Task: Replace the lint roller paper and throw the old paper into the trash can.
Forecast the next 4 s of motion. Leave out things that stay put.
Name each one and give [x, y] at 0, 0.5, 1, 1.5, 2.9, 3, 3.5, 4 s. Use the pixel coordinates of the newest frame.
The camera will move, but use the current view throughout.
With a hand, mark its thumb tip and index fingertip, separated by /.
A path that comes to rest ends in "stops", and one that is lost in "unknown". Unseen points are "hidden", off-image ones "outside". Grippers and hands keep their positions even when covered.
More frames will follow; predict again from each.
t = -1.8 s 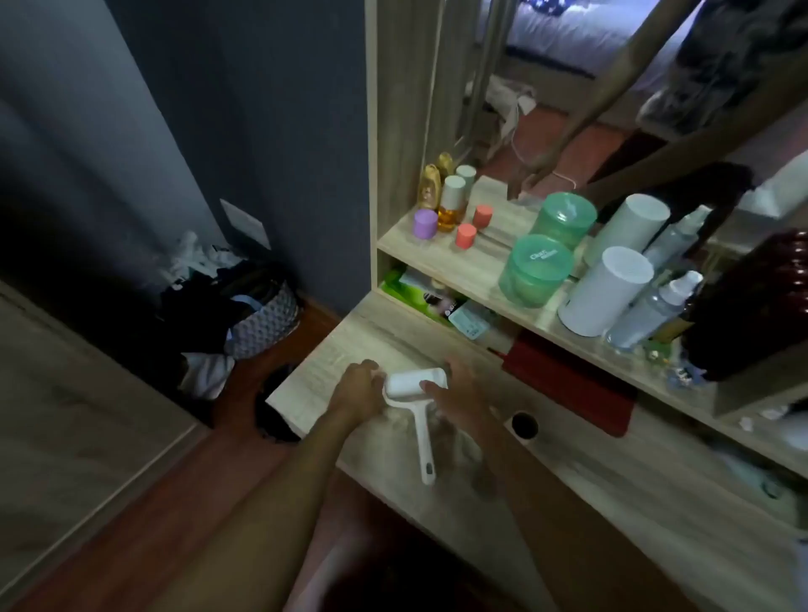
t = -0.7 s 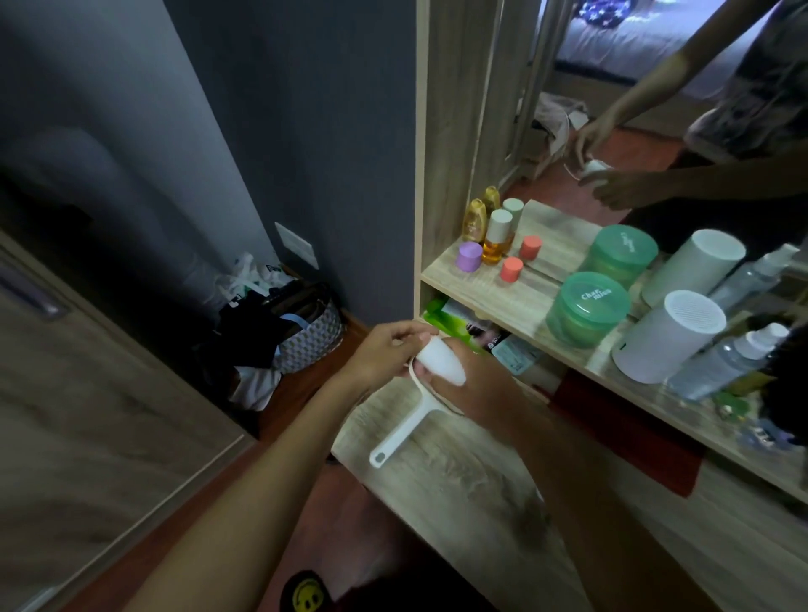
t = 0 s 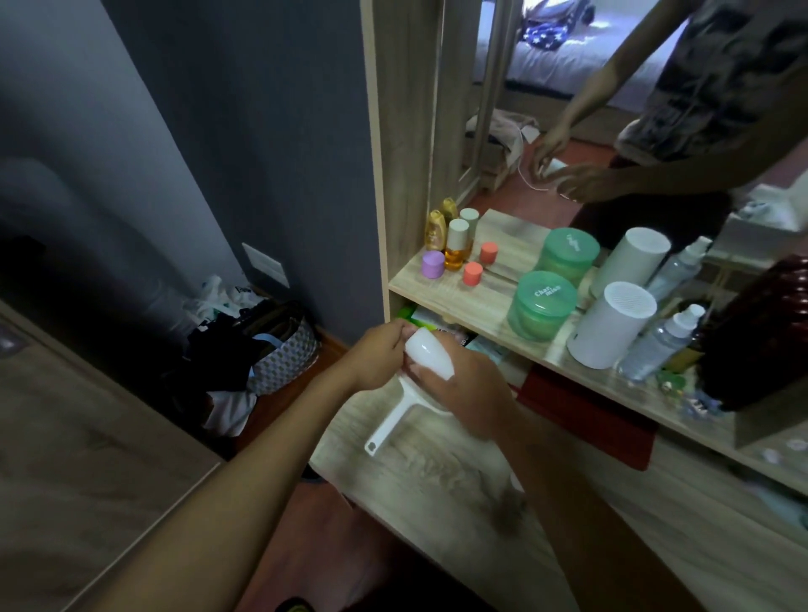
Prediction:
white lint roller handle: [405, 406] [364, 385] [422, 429] [439, 420] stops
white lint paper roll: [429, 355] [476, 332] [473, 377] [464, 375] [405, 400] [398, 399] [365, 405] [373, 404]
left hand: [410, 329]/[417, 338] [371, 320]/[385, 336] [396, 379]/[400, 392] [409, 360]/[425, 368] [396, 393]/[397, 379] [400, 401]/[388, 380] [369, 403]/[358, 384] [373, 400]/[366, 381]
right hand: [416, 365]/[429, 332] [460, 313]/[482, 300] [468, 352]/[465, 360] [470, 358]/[482, 359] [413, 393]/[405, 396] [416, 388]/[397, 400] [390, 403]/[375, 418] [397, 408]/[381, 419]

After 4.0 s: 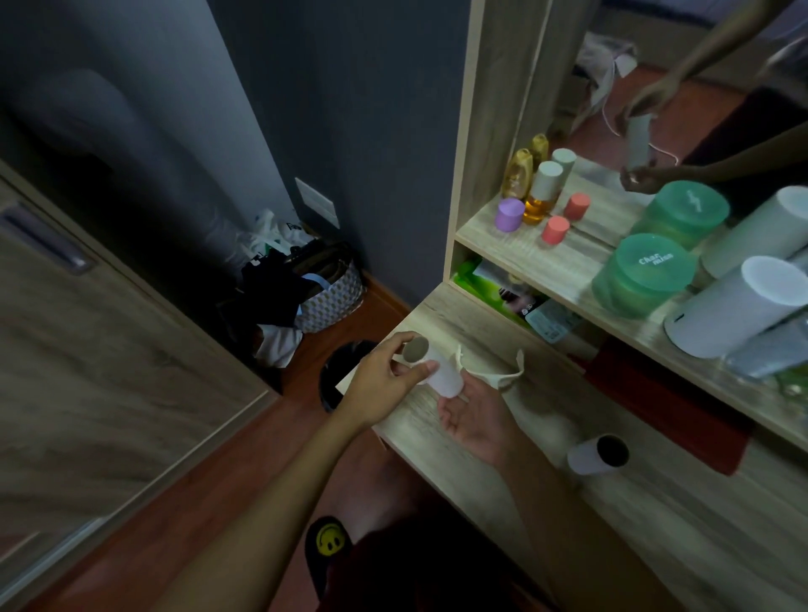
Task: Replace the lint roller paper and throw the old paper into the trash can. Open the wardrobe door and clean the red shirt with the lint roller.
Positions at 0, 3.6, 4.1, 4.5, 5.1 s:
white lint paper roll: [433, 366] hidden [268, 356] hidden hidden
white lint paper roll: [597, 454] [597, 454] [597, 454] [582, 444] [559, 429]
left hand: [435, 362]/[427, 341] [281, 298]/[287, 289] [337, 188]/[347, 159] [441, 276]/[449, 250] [435, 378]/[431, 355]
right hand: [456, 372]/[436, 380] [300, 322]/[329, 313] [370, 249]/[414, 221] [531, 350]/[557, 329] [564, 426]/[570, 418]

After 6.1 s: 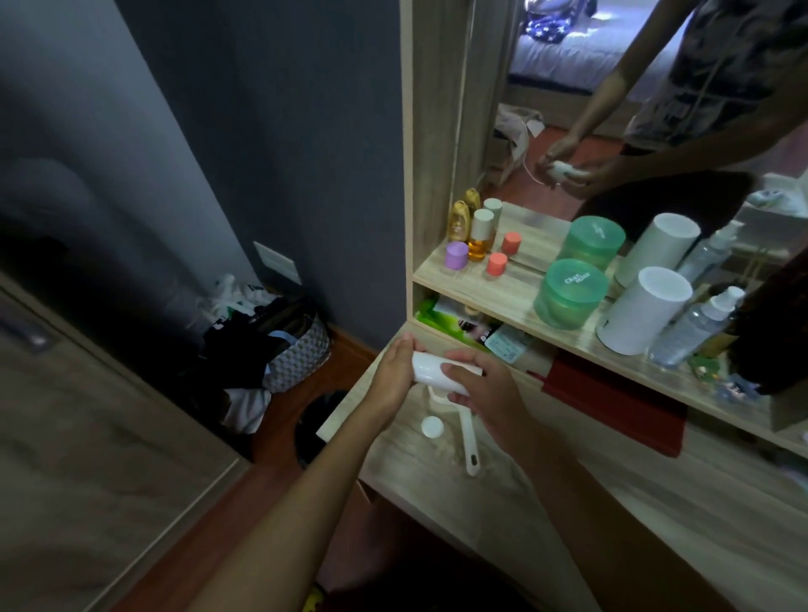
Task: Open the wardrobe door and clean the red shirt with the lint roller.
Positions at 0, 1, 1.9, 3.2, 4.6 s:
white lint paper roll: [446, 374] [421, 348] [420, 345] [411, 348] [421, 348]
round white end cap: [413, 366] [388, 349] [385, 350] [379, 338] hidden
round white end cap: [432, 427] [432, 427] [432, 427] [432, 427] [447, 341]
left hand: [408, 334]/[427, 352] [393, 333]/[402, 328] [397, 327]/[402, 328] [387, 327]/[393, 322] [391, 341]/[403, 349]
right hand: [444, 366]/[445, 358] [425, 350]/[426, 339] [426, 345]/[422, 334] [426, 346]/[425, 335] [453, 344]/[452, 324]

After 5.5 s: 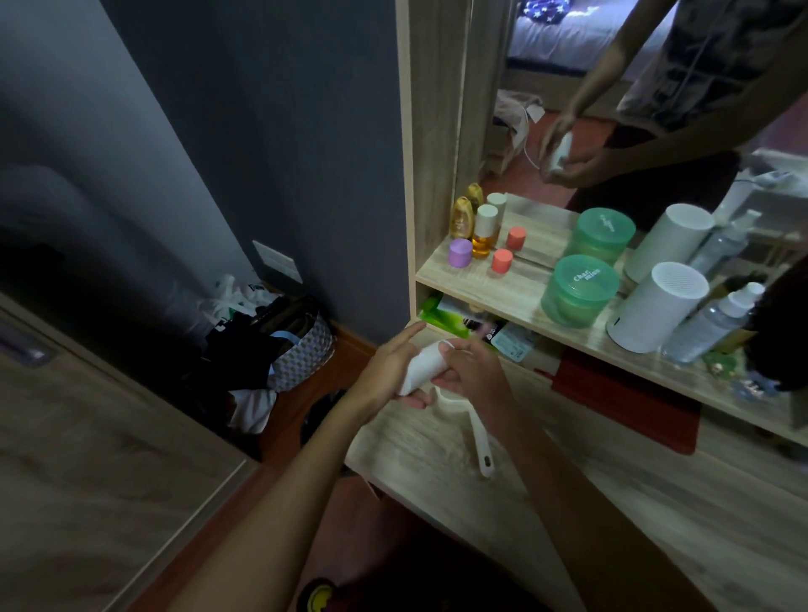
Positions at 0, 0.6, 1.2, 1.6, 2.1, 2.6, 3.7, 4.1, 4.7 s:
white lint roller handle: [475, 420] [467, 415] [474, 389] [465, 395] [484, 368] [485, 377] [506, 403] [482, 361] [69, 264]
white lint paper roll: [424, 367] [413, 365] [401, 346] [429, 346] [436, 337] [436, 343] [468, 359] [449, 327] [54, 212]
left hand: [417, 351]/[426, 321] [409, 345]/[417, 330] [395, 324]/[405, 314] [422, 326]/[436, 308] [430, 314]/[445, 301] [438, 315]/[456, 311] [481, 329]/[488, 307] [450, 298]/[449, 274] outside
right hand: [442, 348]/[443, 349] [461, 379]/[471, 369] [431, 417]/[469, 346] [423, 405]/[469, 328] [426, 400]/[477, 312] [469, 341]/[473, 321] [469, 346]/[473, 309] [469, 383]/[492, 404] [107, 283]/[133, 285]

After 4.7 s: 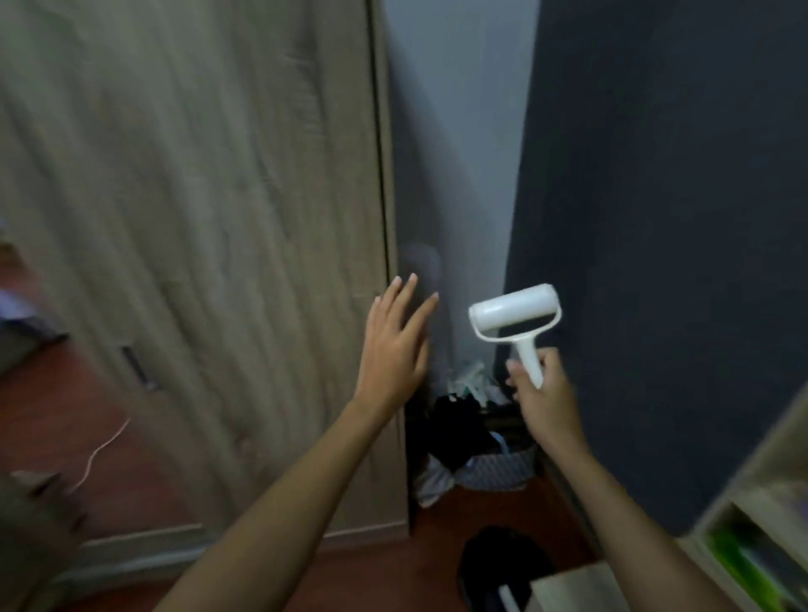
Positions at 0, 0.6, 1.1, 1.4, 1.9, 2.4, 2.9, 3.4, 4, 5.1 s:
white lint roller handle: [525, 348] [415, 304] [406, 308] [387, 301] [313, 299] [244, 286] [212, 290] [204, 288] [320, 197] [243, 251]
white lint paper roll: [514, 308] [417, 273] [399, 282] [377, 274] [299, 276] [228, 262] [194, 267] [188, 264] [316, 166] [225, 233]
wooden sliding wardrobe door: [240, 252] [255, 253] [278, 258] [253, 264] [127, 256] [9, 266] outside outside outside outside
red polo shirt: hidden hidden hidden hidden [293, 245] [293, 245] [293, 245] [293, 245] [293, 245] [251, 260]
left hand: [418, 331]/[430, 296] [355, 318]/[365, 281] [371, 323]/[364, 280] [349, 327]/[339, 284] [260, 330]/[235, 292] [170, 292]/[132, 258] [113, 295]/[70, 265] [111, 297]/[67, 265] [284, 205]/[251, 185] [186, 205]/[174, 207]
right hand: [511, 361]/[524, 370] [402, 302]/[401, 306] [398, 314]/[396, 321] [378, 307]/[381, 317] [305, 306]/[311, 319] [237, 293]/[243, 305] [204, 299]/[204, 310] [194, 294]/[191, 304] [309, 192]/[311, 197] [234, 252]/[235, 265]

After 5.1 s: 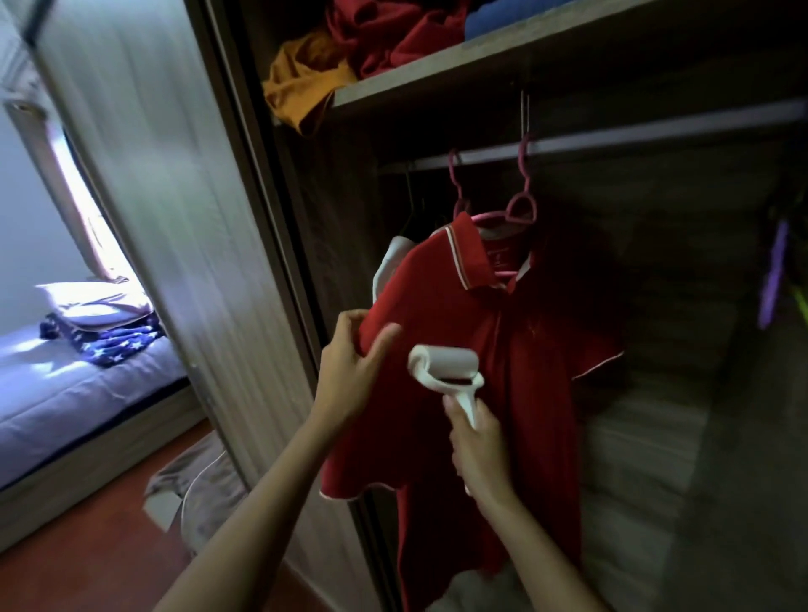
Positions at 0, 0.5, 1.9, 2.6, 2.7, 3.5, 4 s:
white lint roller handle: [463, 396] [467, 424] [465, 474] [497, 424] [522, 371] [544, 318] [518, 407]
white lint paper roll: [446, 361] [451, 393] [450, 443] [486, 400] [515, 339] [538, 289] [511, 381]
red polo shirt: [480, 391] [459, 389] [461, 357] [440, 366] [437, 368] [436, 375] [434, 360]
left hand: [393, 324]/[382, 320] [348, 361]/[350, 346] [374, 356]/[395, 317] [349, 341]/[373, 303] [348, 339]/[371, 301] [344, 348]/[375, 300] [343, 344]/[376, 300]
right hand: [449, 396]/[444, 416] [456, 425]/[458, 438] [458, 478]/[462, 482] [491, 433]/[502, 433] [513, 376]/[522, 376] [536, 324]/[544, 324] [513, 427]/[523, 413]

